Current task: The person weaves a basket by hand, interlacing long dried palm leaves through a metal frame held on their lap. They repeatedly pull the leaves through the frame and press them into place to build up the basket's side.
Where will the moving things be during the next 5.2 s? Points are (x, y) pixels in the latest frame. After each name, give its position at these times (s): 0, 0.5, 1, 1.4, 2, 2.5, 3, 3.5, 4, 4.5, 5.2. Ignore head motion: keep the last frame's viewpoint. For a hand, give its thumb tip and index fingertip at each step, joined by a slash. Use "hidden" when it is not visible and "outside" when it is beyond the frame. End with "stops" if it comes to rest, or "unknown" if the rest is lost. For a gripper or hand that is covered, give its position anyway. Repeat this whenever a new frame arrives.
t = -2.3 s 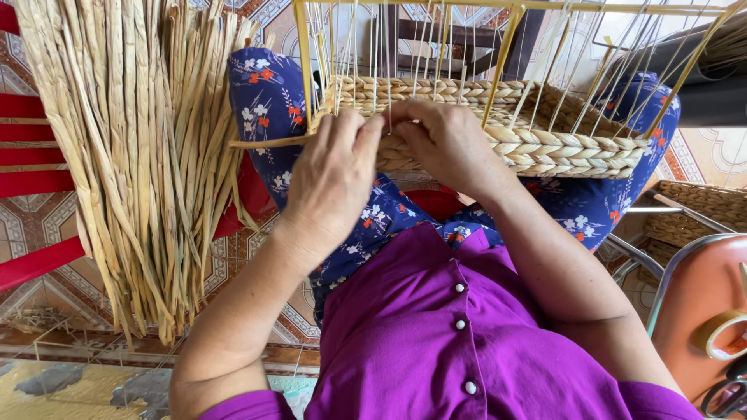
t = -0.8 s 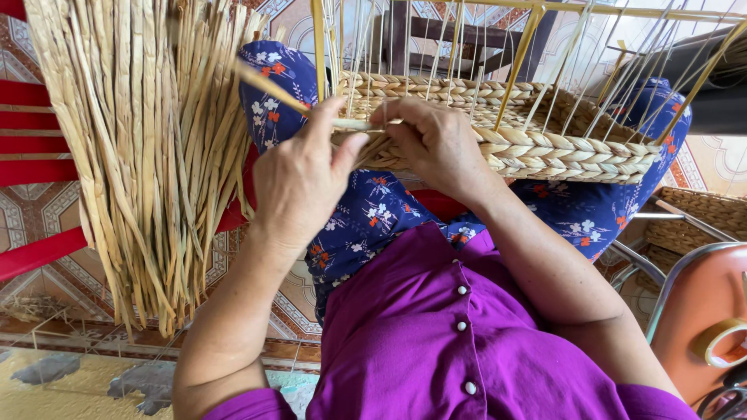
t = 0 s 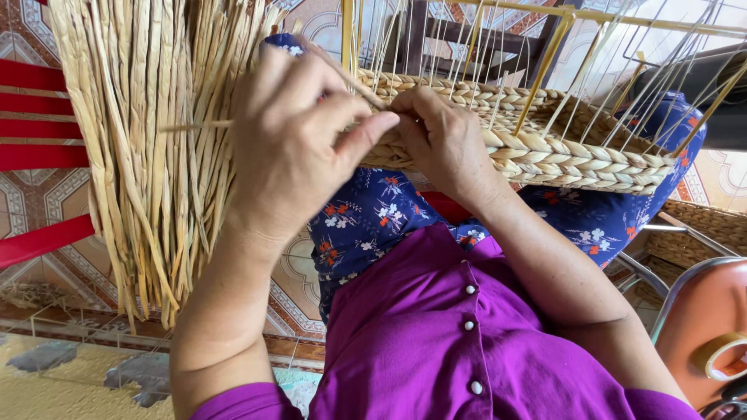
woven basket on metal frame: (514, 111) (516, 109) (508, 105) (503, 103) (506, 102) (504, 102) (497, 104) (501, 98) (481, 100) (471, 98) (464, 104)
short dried palm leaf: (228, 124) (292, 122) (333, 122) (183, 137) (373, 148) (324, 156) (293, 142) (308, 164) (239, 164) stops
short dried palm leaf: (344, 76) (363, 66) (330, 160) (344, 131) (367, 81) (303, 132) (315, 101) (346, 82) (298, 104) stops
left hand: (392, 126)/(356, 111) (401, 142)/(403, 134) (333, 131)/(325, 103) (341, 131)/(336, 114) (378, 129)/(373, 120) (310, 132)/(298, 105) (305, 97)/(312, 86) (333, 90)/(349, 70) (229, 112)/(232, 97) (161, 87)/(150, 89) (214, 155)/(205, 130)
right hand: (397, 112)/(400, 105) (397, 110)/(398, 106) (386, 117)/(398, 109) (374, 143)/(371, 113) (386, 105)/(386, 96) (365, 103)/(370, 95) (343, 117)/(343, 106) (356, 99)/(361, 94) (428, 96)/(410, 83) (468, 118)/(455, 109) (458, 129)/(469, 52)

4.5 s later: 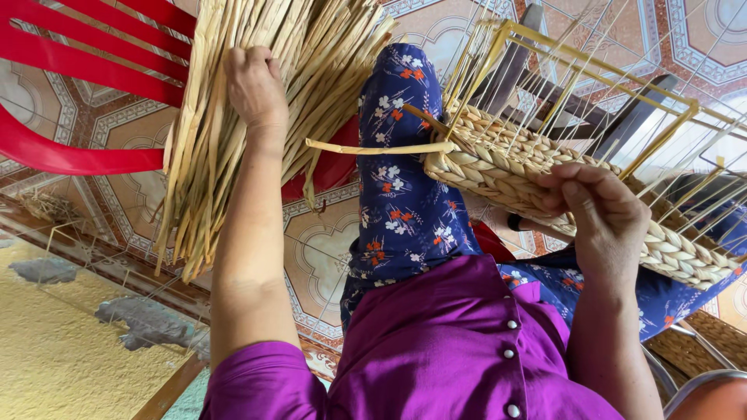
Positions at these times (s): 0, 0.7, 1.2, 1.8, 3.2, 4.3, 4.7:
woven basket on metal frame: (584, 163) (608, 169) (608, 169) (609, 167) (616, 162) (641, 177) (624, 202)
long dried palm leaf: hidden (371, 121) (267, 113) (283, 115) (290, 81) (282, 140) (310, 144)
short dried palm leaf: (376, 149) (376, 149) (376, 149) (376, 149) (392, 143) hidden hidden
left hand: (276, 58)/(267, 56) (383, 138)/(388, 115) (457, 120)/(456, 112) (444, 130)/(444, 125) (445, 161)/(427, 127) (429, 118)/(435, 112) (424, 140)/(438, 142)
right hand: (571, 180)/(561, 168) (614, 189)/(636, 128) (487, 143)/(493, 131) (473, 135)/(481, 118) (408, 115)/(432, 110) (448, 135)/(450, 104) (463, 137)/(473, 106)

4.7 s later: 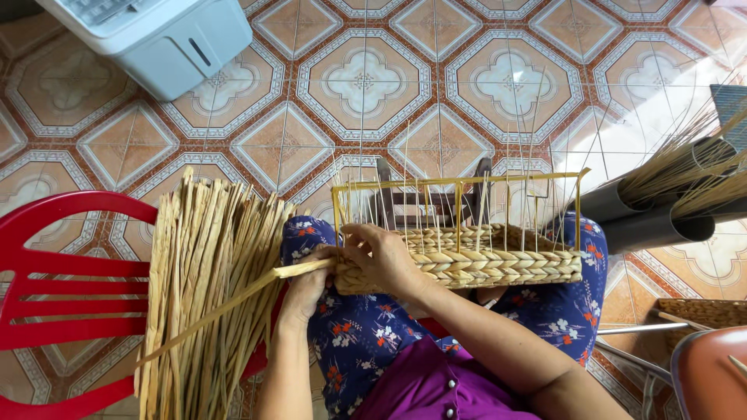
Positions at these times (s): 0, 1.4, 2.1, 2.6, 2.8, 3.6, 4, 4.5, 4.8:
woven basket on metal frame: (461, 239) (456, 225) (460, 225) (452, 223) (459, 221) (459, 223) (452, 225) stops
long dried palm leaf: (239, 299) (394, 347) (474, 241) (479, 233) (478, 266) (489, 252) (388, 274) (429, 293) (413, 284)
short dried palm leaf: hidden (369, 289) (366, 287) (363, 285) (365, 285) (390, 227) (395, 233) (394, 246) (391, 250)
left hand: (334, 257)/(346, 253) (353, 255)/(361, 250) (356, 242)/(353, 238) (358, 238)/(361, 238) (363, 241)/(370, 241) (370, 238)/(372, 236) (370, 240)/(369, 239) (380, 236)/(380, 238) (374, 229)/(377, 221)
right hand: (344, 245)/(340, 224) (374, 275)/(377, 245) (416, 241)/(400, 226) (362, 270)/(362, 262) (396, 257)/(403, 234) (410, 230)/(395, 217) (370, 265)/(363, 256) (406, 262)/(409, 239) (411, 256)/(414, 251)

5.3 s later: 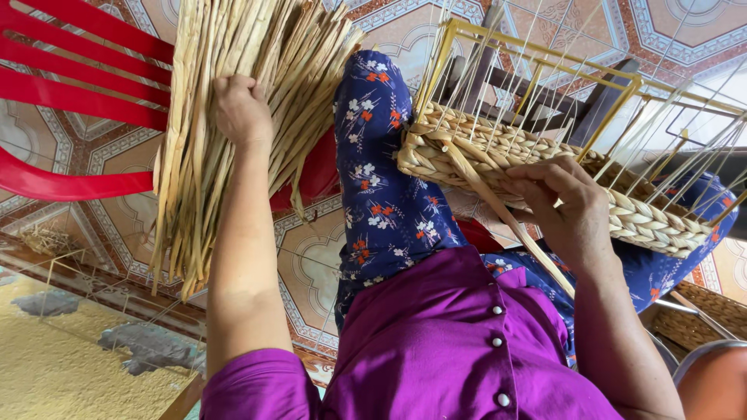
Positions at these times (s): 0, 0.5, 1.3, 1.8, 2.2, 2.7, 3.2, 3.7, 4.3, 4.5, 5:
woven basket on metal frame: (566, 146) (568, 138) (578, 151) (574, 150) (577, 154) (579, 153) (579, 155) (576, 151) (575, 153) (578, 153) (569, 152)
long dried palm leaf: (502, 212) (502, 212) (530, 228) (488, 204) (486, 199) (536, 89) (528, 240) (531, 243) (570, 133) (633, 150) (535, 251)
long dried palm leaf: hidden (549, 173) (609, 210) (613, 198) (614, 214) (627, 248) (622, 200) (630, 199) (649, 198) (642, 219) (655, 263)
left hand: (256, 88)/(254, 90) (466, 190)/(473, 180) (457, 141)/(451, 136) (445, 157)/(462, 127) (463, 135)/(459, 123) (466, 139)/(461, 134) (488, 144)/(487, 148) (464, 114)/(462, 112) (489, 146)/(479, 143) (487, 145)/(487, 138) (488, 153)/(496, 158)
right hand: (522, 186)/(516, 171) (664, 167)/(664, 137) (540, 180)/(548, 168) (464, 146)/(473, 137) (479, 200)/(493, 182) (496, 144)/(497, 135) (524, 184)/(545, 152) (531, 195)/(555, 176) (518, 179)/(516, 162) (515, 139)/(519, 120) (525, 176)/(540, 149)

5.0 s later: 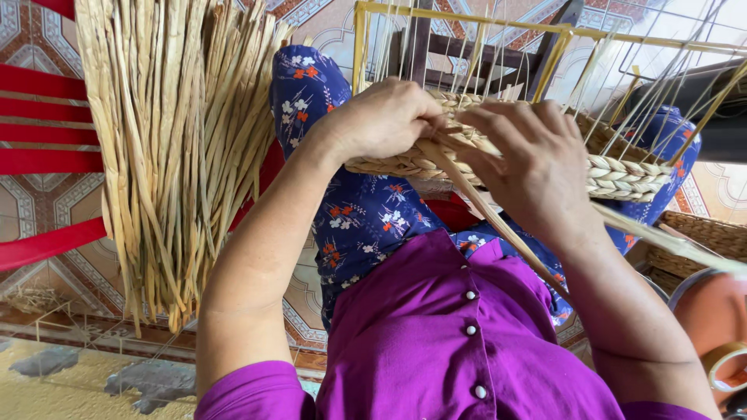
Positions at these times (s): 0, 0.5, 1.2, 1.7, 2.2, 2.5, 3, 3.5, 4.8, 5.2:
woven basket on metal frame: (514, 111) (520, 112) (515, 114) (516, 114) (509, 113) (510, 116) (507, 116) (508, 117) (511, 120) (518, 125)
long dried palm leaf: (496, 222) (462, 175) (506, 48) (542, 210) (611, 139) (591, 78) (537, 215) (589, 190) (541, 235) (537, 140)
long dried palm leaf: (607, 216) (591, 146) (587, 236) (589, 205) (637, 184) (613, 216) (605, 185) (626, 174) (610, 181) (680, 177)
left hand: (430, 129)/(440, 132) (444, 114)/(441, 108) (434, 121)/(432, 122) (447, 111)/(451, 114) (467, 136)/(462, 132) (450, 130)/(451, 123) (468, 139)/(472, 137) (469, 150)/(480, 135) (470, 119)/(475, 109) (511, 160)/(500, 147)
right hand: (465, 149)/(473, 119) (465, 186)/(481, 172) (476, 114)/(475, 112) (522, 153)/(538, 154) (538, 161)/(538, 150) (479, 132)/(489, 102) (528, 164)/(554, 154) (523, 180)/(535, 169) (530, 189)/(546, 178) (553, 125)/(562, 116)

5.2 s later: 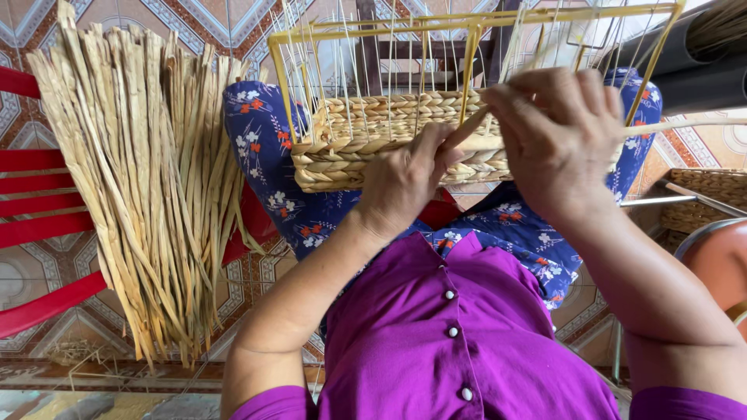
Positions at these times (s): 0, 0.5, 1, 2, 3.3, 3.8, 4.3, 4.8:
woven basket on metal frame: (461, 107) (459, 103) (458, 101) (454, 110) (446, 112) (448, 107) stops
long dried palm leaf: (479, 119) (431, 45) (438, 35) (488, 94) (602, 82) (601, 138) (541, 195) (492, 184)
long dried palm leaf: (630, 131) (609, 139) (609, 145) (515, 213) (584, 184) (519, 163) (569, 133) (582, 176)
left hand: (461, 143)/(448, 133) (437, 103)/(432, 107) (435, 110)/(437, 116) (452, 191)/(450, 121) (463, 132)/(463, 125) (472, 116)/(473, 110) (471, 116)/(471, 111) (482, 131)/(484, 127)
right hand: (487, 102)/(492, 92) (484, 85)/(477, 53) (468, 97)/(464, 95) (525, 177)/(509, 162) (473, 122)/(481, 113) (489, 142)/(494, 133) (532, 152)/(547, 128) (497, 139)/(511, 136)

